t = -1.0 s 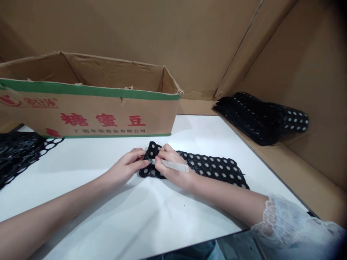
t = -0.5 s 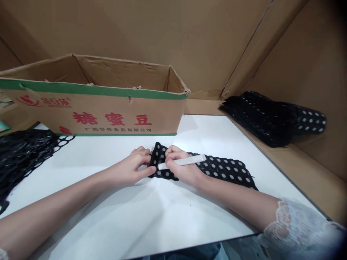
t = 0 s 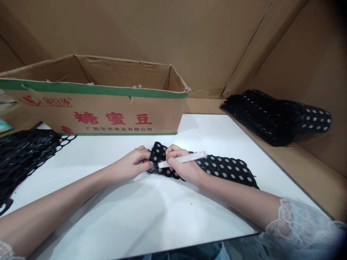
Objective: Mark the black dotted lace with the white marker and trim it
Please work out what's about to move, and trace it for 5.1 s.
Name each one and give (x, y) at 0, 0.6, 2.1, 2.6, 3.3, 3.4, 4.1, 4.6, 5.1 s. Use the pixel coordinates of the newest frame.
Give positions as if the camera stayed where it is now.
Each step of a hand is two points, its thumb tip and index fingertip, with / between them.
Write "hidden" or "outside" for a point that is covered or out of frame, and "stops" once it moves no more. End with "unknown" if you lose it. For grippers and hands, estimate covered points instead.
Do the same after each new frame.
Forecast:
black dotted lace strip: (206, 165) (203, 162) (202, 162) (205, 165) (202, 169) (203, 169) (201, 170) (200, 169) (201, 167)
white marker pen: (183, 159) (179, 165) (188, 159) (189, 158) (194, 154) (193, 155) (191, 153) (189, 155) (183, 162)
left hand: (153, 163)/(150, 170) (154, 161)/(148, 170) (152, 151)/(154, 152) (154, 148)/(157, 150) (158, 139)/(161, 153) (163, 141)/(165, 152) (156, 143)/(153, 153) (156, 141)/(156, 152) (158, 143)/(155, 155)
right hand: (169, 159)/(172, 169) (162, 160)/(168, 171) (171, 150)/(172, 164) (172, 150)/(174, 164) (179, 145)/(168, 150) (178, 145)/(168, 150) (175, 146)/(177, 156) (174, 150)/(179, 165) (167, 152)/(173, 165)

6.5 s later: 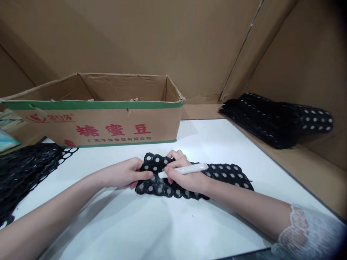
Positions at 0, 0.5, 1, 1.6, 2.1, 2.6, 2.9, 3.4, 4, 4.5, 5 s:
white marker pen: (183, 170) (183, 170) (178, 174) (185, 168) (178, 173) (175, 177) (175, 178) (185, 164) (184, 166) (186, 167) (186, 169)
left hand: (154, 175)/(138, 186) (154, 171)/(144, 179) (158, 174)/(159, 178) (155, 173)/(149, 178) (153, 181)/(151, 183) (152, 181)/(151, 185) (152, 181)/(150, 188) (155, 173)/(151, 181) (148, 176)/(152, 175) (151, 171)/(156, 168) (145, 173)/(149, 170)
right hand: (166, 169)/(172, 184) (166, 168)/(171, 182) (161, 169)/(170, 180) (169, 164)/(173, 175) (161, 171)/(169, 182) (159, 174)/(166, 182) (160, 175)/(167, 183) (172, 158)/(173, 167) (170, 162)/(169, 171) (170, 161)/(176, 172) (170, 163)/(176, 173)

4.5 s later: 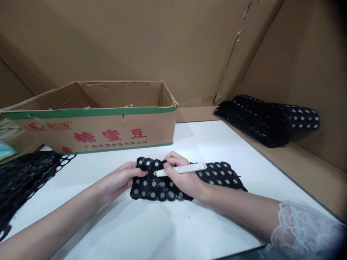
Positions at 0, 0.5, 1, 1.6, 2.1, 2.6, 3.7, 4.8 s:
white marker pen: (181, 169) (181, 170) (181, 172) (182, 174) (179, 172) (178, 174) (180, 177) (178, 162)
left hand: (148, 174)/(153, 171) (142, 176)/(145, 173) (140, 191)/(145, 179) (149, 175)/(151, 172) (143, 173)/(149, 171) (139, 176)/(142, 175) (152, 172)/(147, 181) (153, 172)/(148, 177)

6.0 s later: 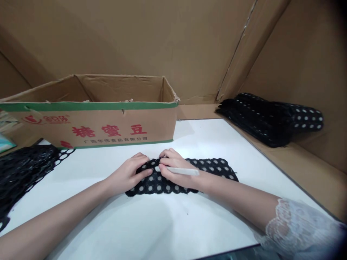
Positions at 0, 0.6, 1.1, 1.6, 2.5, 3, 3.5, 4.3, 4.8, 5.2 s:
black dotted lace strip: (182, 176) (185, 173) (192, 168) (189, 168) (177, 171) (179, 171) (181, 168) (182, 169) (183, 170) (178, 172)
white marker pen: (178, 170) (176, 169) (174, 175) (182, 174) (180, 167) (178, 174) (175, 179) (174, 177) (176, 174) (183, 158)
left hand: (153, 169)/(149, 172) (151, 175)/(146, 178) (151, 174)/(147, 181) (149, 171)/(145, 174) (149, 190)/(152, 187) (146, 185)/(146, 193) (147, 189)/(137, 190) (147, 184)/(143, 190) (147, 182)/(140, 188) (143, 166)/(148, 158)
right hand: (162, 165)/(167, 175) (160, 167)/(169, 180) (156, 171)/(165, 179) (163, 168)/(167, 176) (162, 164)/(170, 177) (162, 174)/(165, 185) (156, 178)/(165, 188) (156, 177)/(164, 188) (159, 176)/(164, 188) (168, 154)/(164, 162)

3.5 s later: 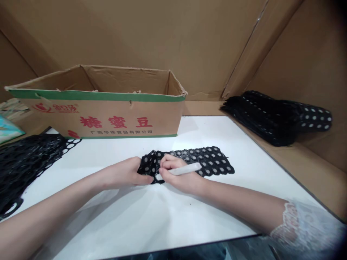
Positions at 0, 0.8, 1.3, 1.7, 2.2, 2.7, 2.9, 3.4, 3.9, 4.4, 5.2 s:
black dotted lace strip: (185, 160) (186, 161) (187, 162) (182, 165) (180, 166) (182, 165) (186, 161) (177, 161) (180, 158) (178, 163) (178, 161)
white marker pen: (179, 170) (178, 169) (180, 166) (187, 152) (190, 153) (186, 159) (178, 163) (187, 153) (180, 160) (185, 153) (180, 162)
left hand: (152, 179)/(142, 180) (152, 175)/(148, 180) (152, 172)/(145, 178) (148, 157)/(153, 150) (149, 148)/(152, 148) (156, 152)/(153, 157) (157, 155)/(151, 159) (156, 151)/(154, 155) (159, 154)/(156, 158) (158, 153)/(156, 156) (156, 165)/(155, 166)
right hand: (161, 170)/(169, 179) (160, 168)/(168, 179) (163, 167)/(168, 179) (172, 147)/(168, 155) (175, 144)/(173, 155) (169, 150)/(172, 159) (163, 151)/(165, 156) (170, 149)/(174, 161) (164, 151)/(168, 160) (167, 153)/(174, 166) (162, 160)/(169, 168)

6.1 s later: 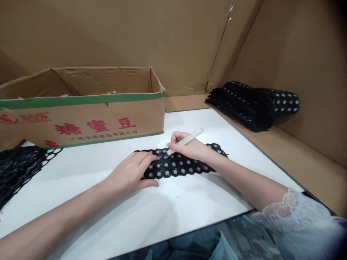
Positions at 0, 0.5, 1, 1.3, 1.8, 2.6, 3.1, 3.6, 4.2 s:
white marker pen: (185, 141) (175, 149) (173, 150) (172, 151) (179, 148) (178, 148) (182, 143) stops
left hand: (157, 179)/(156, 159) (156, 172)/(153, 175) (155, 171)/(154, 172) (155, 167)/(150, 175) (157, 172)/(158, 169) (163, 169)/(157, 178) (163, 169)/(161, 168) (167, 170)/(160, 170) (160, 164)/(159, 168)
right hand: (169, 147)/(174, 148) (169, 150)/(173, 147) (168, 153)/(172, 151) (167, 157)/(170, 153) (174, 151)/(178, 147) (175, 153)/(177, 150) (175, 148)/(179, 144) stops

